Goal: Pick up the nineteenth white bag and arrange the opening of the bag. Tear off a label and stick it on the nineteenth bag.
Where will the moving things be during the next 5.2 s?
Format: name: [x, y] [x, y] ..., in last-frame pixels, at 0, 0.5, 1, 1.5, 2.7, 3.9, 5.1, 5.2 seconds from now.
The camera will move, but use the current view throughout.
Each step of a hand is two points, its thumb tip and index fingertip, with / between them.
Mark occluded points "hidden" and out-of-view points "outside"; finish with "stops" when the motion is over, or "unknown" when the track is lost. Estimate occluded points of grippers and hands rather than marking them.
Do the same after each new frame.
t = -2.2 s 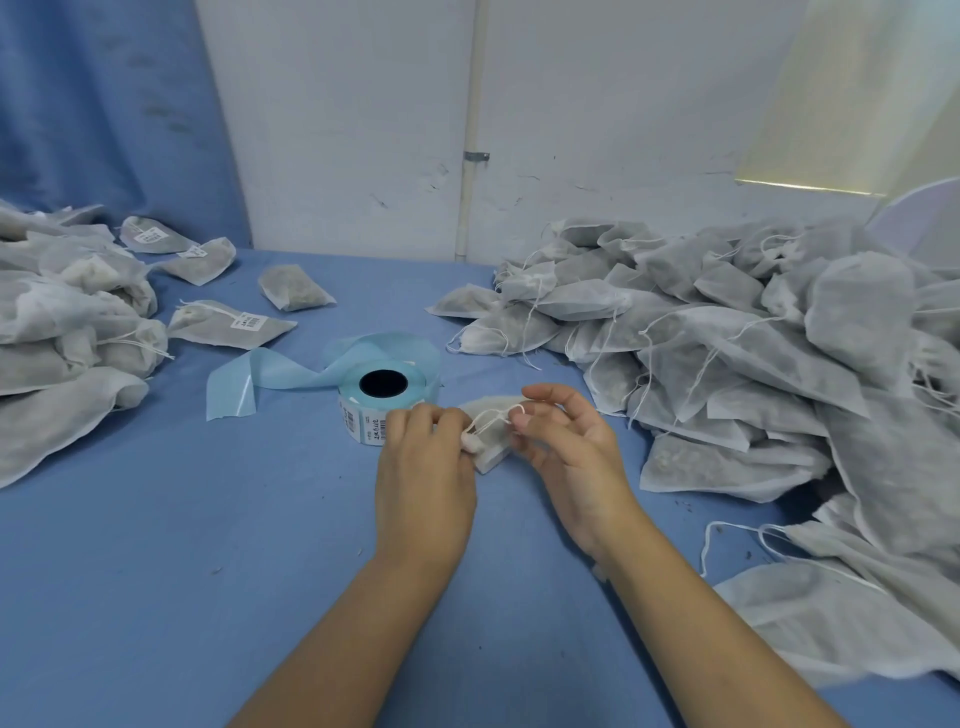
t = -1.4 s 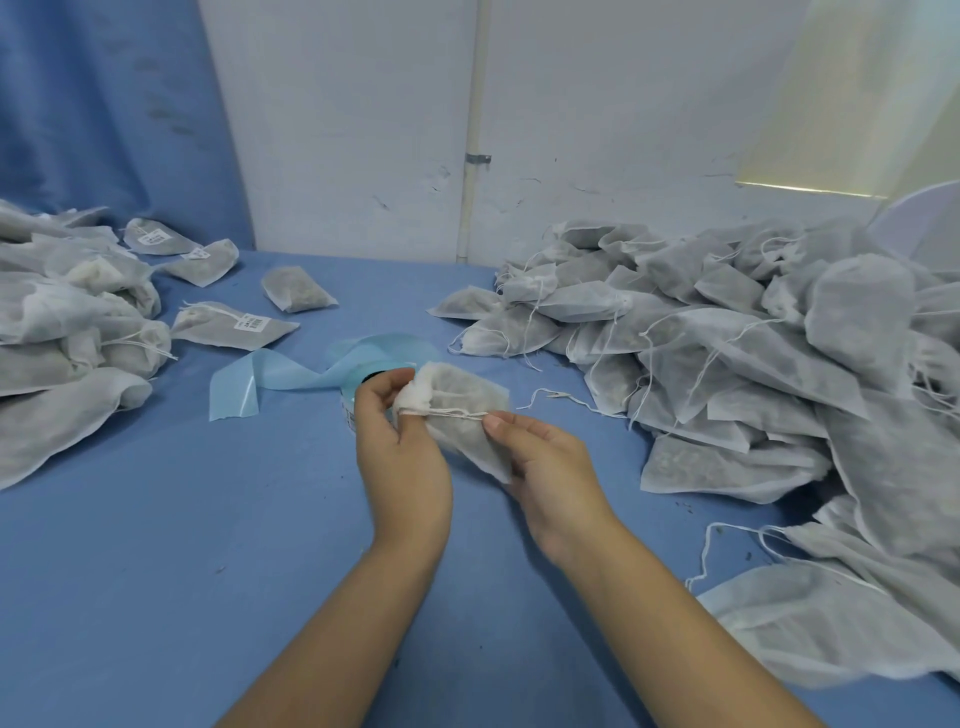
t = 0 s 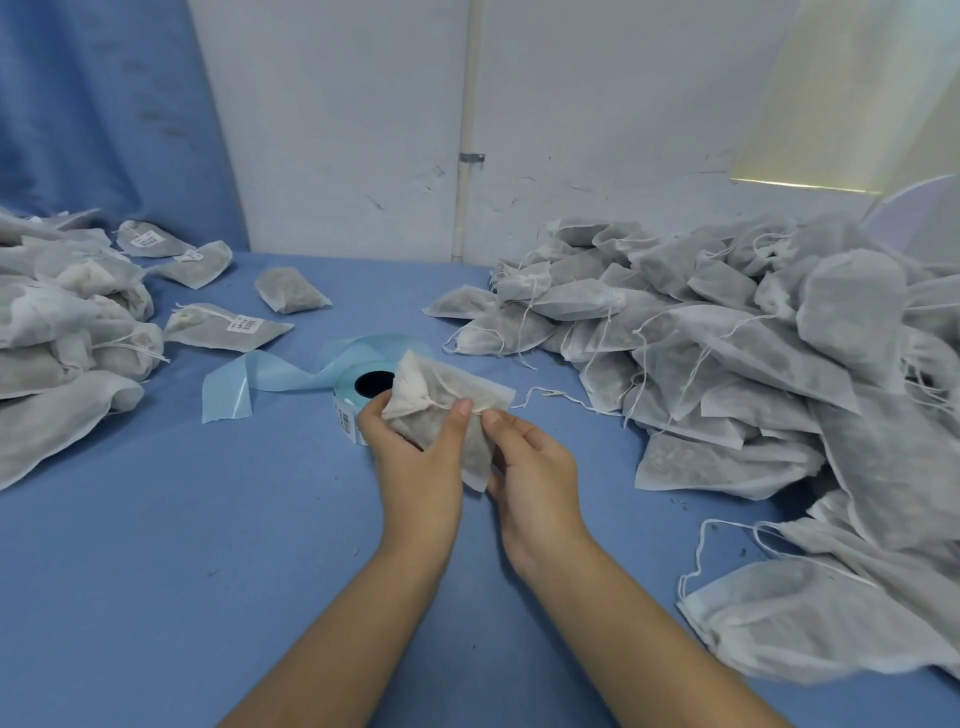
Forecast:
white drawstring mesh bag: [447, 411] [429, 406] [337, 433] [369, 452] [397, 410] [458, 392] [167, 248] [104, 297]
blue roll of labels: [365, 395] [365, 395] [365, 395] [375, 393] [388, 398] stops
white barcode label: hidden hidden [408, 424] [410, 430] [440, 443] [478, 433] hidden hidden
left hand: [461, 397]/[404, 383] [438, 397]/[406, 368] [321, 437]/[312, 413] [348, 455]/[352, 436] [407, 406]/[381, 375] [496, 431]/[470, 403] [384, 368]/[345, 318] [411, 389]/[383, 331]
right hand: [479, 418]/[469, 417] [501, 425]/[503, 408] [424, 433]/[436, 411] [417, 420]/[431, 419] [451, 436]/[455, 442] [468, 411]/[470, 408] [485, 418]/[483, 419] [483, 421]/[484, 419]

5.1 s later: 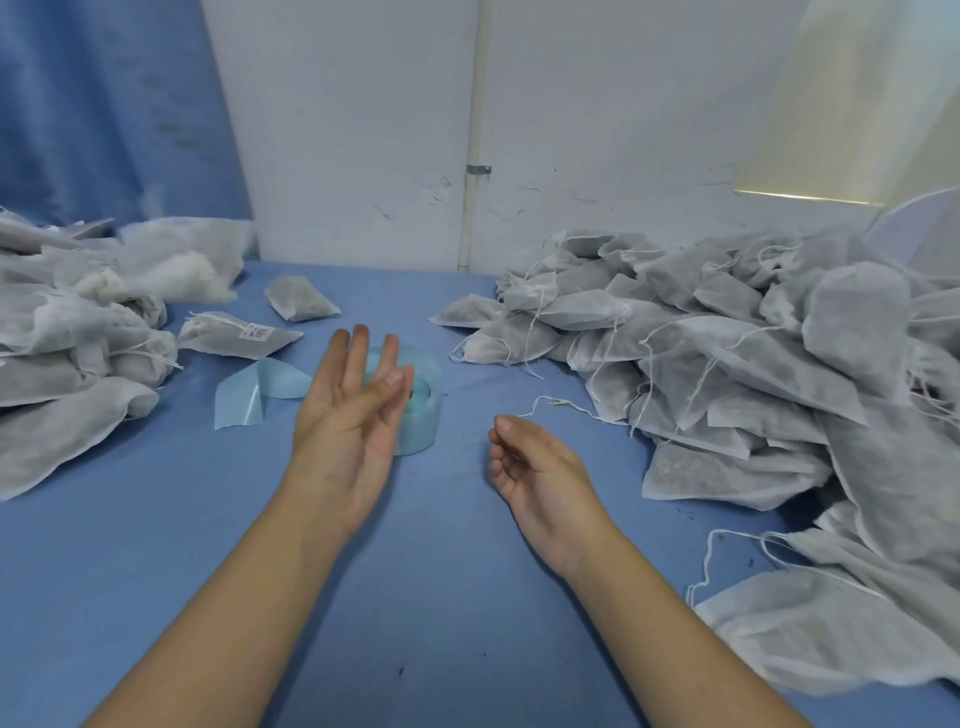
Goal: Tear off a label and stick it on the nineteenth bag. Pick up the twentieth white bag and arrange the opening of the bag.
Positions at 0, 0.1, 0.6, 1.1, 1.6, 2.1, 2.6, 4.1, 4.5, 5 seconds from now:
white drawstring mesh bag: [183, 258] [122, 306] [217, 306] stops
white drawstring mesh bag: [766, 363] [766, 363] [766, 363] [774, 364] [667, 345] [547, 410] [545, 399] [548, 396] [533, 400] [502, 395]
left hand: [395, 376]/[357, 327] [422, 397]/[394, 340] [571, 411]/[603, 392] [670, 340]/[688, 308] [580, 343]/[579, 366] [512, 406]/[523, 436] [502, 449]/[518, 415] [497, 437]/[497, 443] [498, 452]/[509, 441] [511, 424]/[545, 400]
right hand: [493, 427]/[492, 427] [491, 429]/[492, 427] [558, 410]/[548, 401] [570, 418]/[571, 417] [559, 407]/[555, 406] [591, 401]/[582, 463] [501, 428]/[494, 435] [556, 412]/[536, 421] [528, 426]/[530, 444] [536, 439]/[512, 394]

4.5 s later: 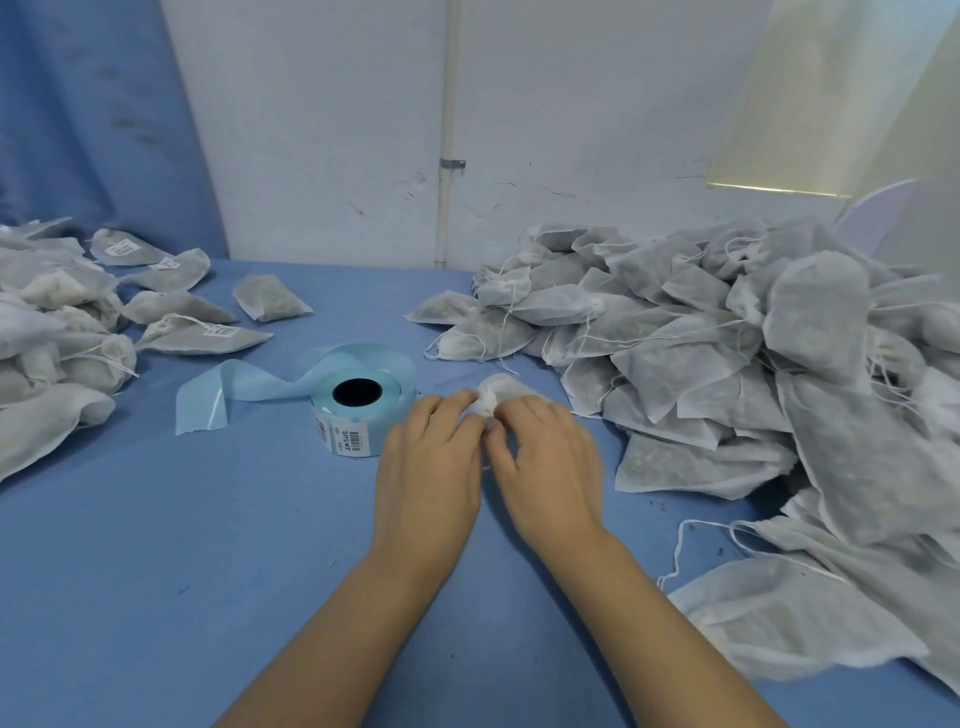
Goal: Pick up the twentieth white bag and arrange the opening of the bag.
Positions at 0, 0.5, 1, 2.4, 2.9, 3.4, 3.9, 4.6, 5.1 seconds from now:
white drawstring mesh bag: [502, 396] [470, 392] [491, 405] [493, 415] [493, 415] [493, 416] [485, 419] [447, 407] [436, 411]
left hand: [469, 449]/[480, 438] [480, 421]/[514, 397] [485, 431]/[492, 446] [473, 417]/[483, 424] [464, 417]/[473, 423] [460, 416]/[469, 422] [443, 445]/[472, 399] [392, 406]/[398, 387] [373, 393]/[395, 382]
right hand: [499, 422]/[501, 441] [507, 436]/[483, 391] [504, 422]/[496, 401] [487, 429]/[491, 436] [498, 414]/[491, 419] [501, 410]/[504, 423] [509, 408]/[510, 419] [482, 421]/[506, 417] [467, 425]/[466, 431]

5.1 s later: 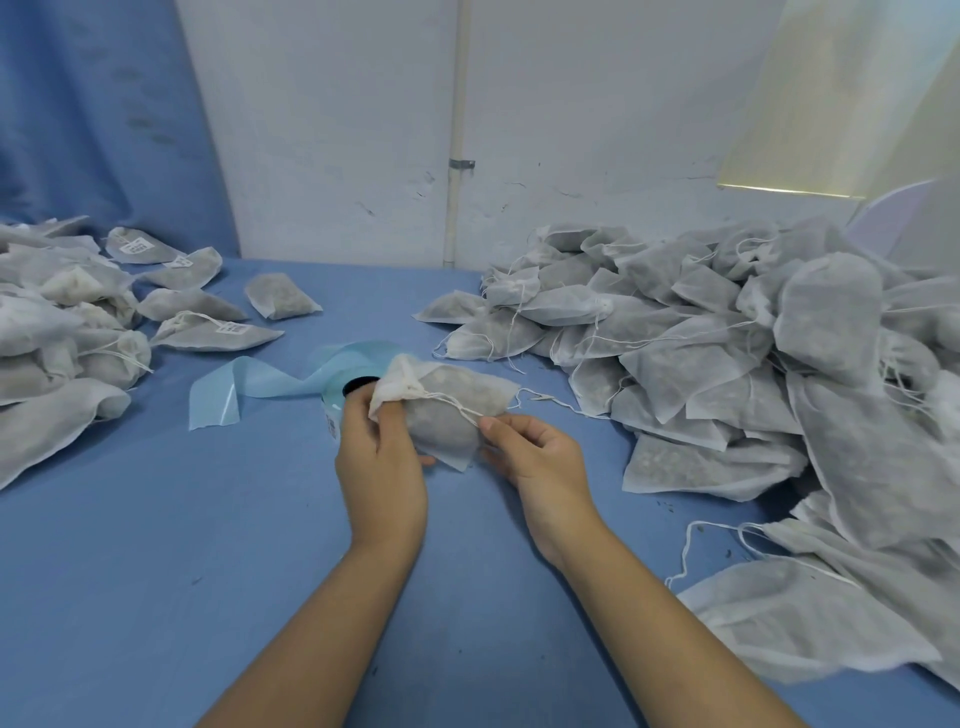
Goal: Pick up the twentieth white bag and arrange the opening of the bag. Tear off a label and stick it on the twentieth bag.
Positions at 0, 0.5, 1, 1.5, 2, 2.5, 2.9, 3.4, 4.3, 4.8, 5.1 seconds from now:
blue roll of labels: [350, 395] [350, 395] [350, 395] [350, 395] [350, 395] [359, 397] [356, 395] [390, 404] [387, 395] stops
white drawstring mesh bag: [446, 408] [468, 408] [449, 408] [447, 408] [419, 406] [332, 447] [351, 460] [372, 470] [397, 479] stops
left hand: [383, 391]/[404, 380] [473, 409]/[445, 376] [427, 398]/[432, 377] [458, 396]/[405, 374] [424, 392]/[419, 378] [315, 441]/[325, 429] [343, 455]/[367, 404] [371, 455]/[391, 427] [389, 480]/[424, 416] stops
right hand: [476, 424]/[475, 429] [493, 420]/[492, 430] [477, 425]/[474, 431] [470, 429]/[476, 439] [485, 411]/[479, 418] [425, 452]/[397, 384] [412, 444]/[404, 421] [494, 407]/[498, 409] [428, 440]/[431, 405] [427, 415]/[441, 408] [433, 407]/[439, 398]

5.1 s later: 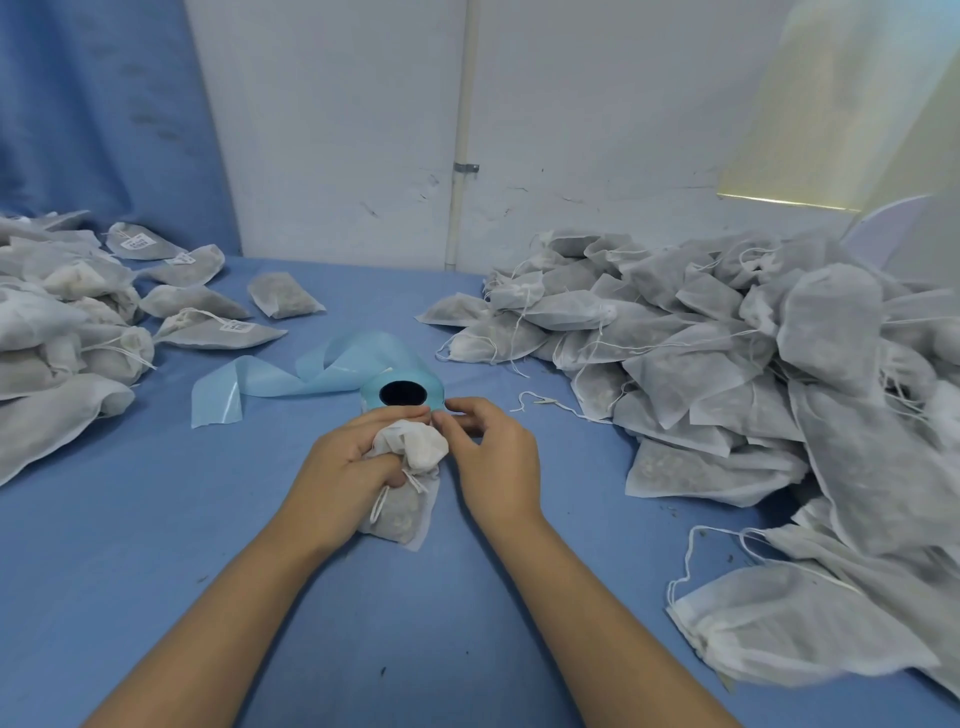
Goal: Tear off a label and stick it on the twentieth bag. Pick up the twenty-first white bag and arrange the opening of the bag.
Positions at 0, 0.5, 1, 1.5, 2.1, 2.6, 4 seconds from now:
white drawstring mesh bag: [403, 480] [406, 480] [438, 432] [428, 427] [436, 430] [463, 399] [166, 383]
white barcode label: [439, 419] [497, 413] [503, 433] [440, 472] [445, 474] [478, 433] hidden
left hand: [397, 480]/[434, 417] [398, 477]/[434, 414] [438, 415]/[441, 398] [443, 412]/[439, 395] [438, 401]/[439, 405] [468, 405]/[475, 480] [527, 421]/[559, 414]
right hand: [439, 409]/[445, 400] [513, 410]/[505, 409] [518, 428]/[523, 391] [451, 454]/[462, 397] [419, 466]/[458, 426] [466, 417]/[472, 431] [542, 421]/[521, 417]

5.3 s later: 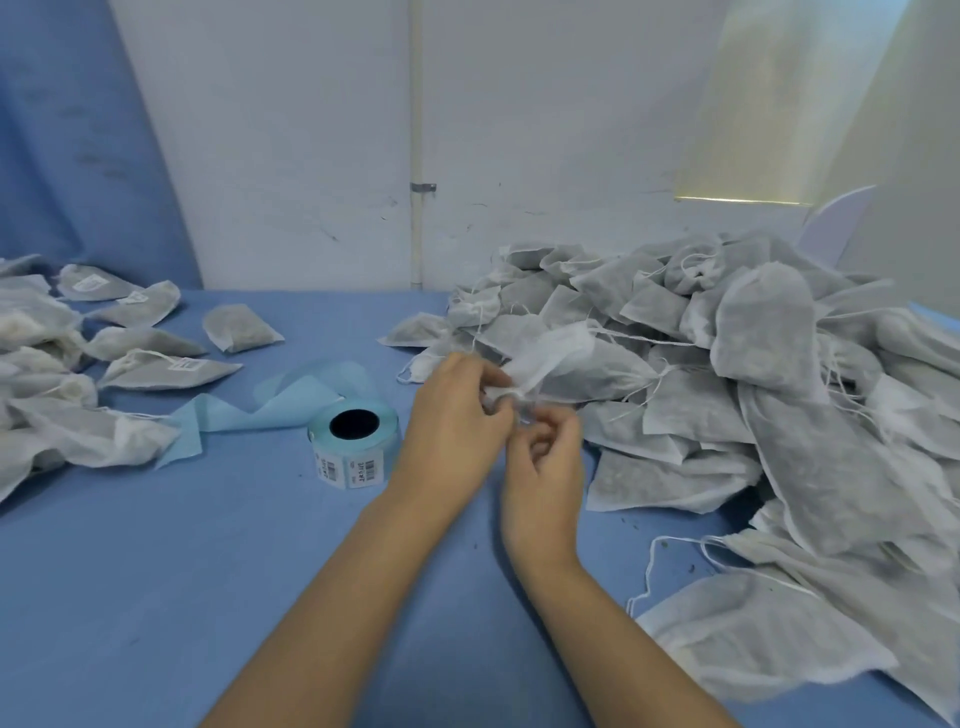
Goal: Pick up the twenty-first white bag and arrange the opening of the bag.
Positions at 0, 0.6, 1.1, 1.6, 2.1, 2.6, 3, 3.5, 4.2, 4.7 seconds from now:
white drawstring mesh bag: [546, 360] [494, 415] [475, 422] [463, 422] [469, 421] [473, 416] [474, 424] [468, 422] [459, 442] [467, 456]
left hand: [500, 396]/[504, 382] [426, 419]/[414, 396] [441, 446]/[463, 455] [445, 450]/[454, 445] [454, 479]/[467, 433] [442, 464]/[451, 470] [453, 486]/[445, 495] [456, 463]/[462, 461] [474, 464]/[479, 478] [429, 446]/[439, 459]
right hand: [513, 429]/[529, 401] [486, 428]/[491, 429] [492, 421]/[469, 423] [479, 444]/[455, 455] [456, 449]/[454, 448] [483, 426]/[480, 429] [497, 445]/[493, 461] [498, 454]/[482, 432] [486, 445]/[473, 426] [458, 455]/[456, 448]

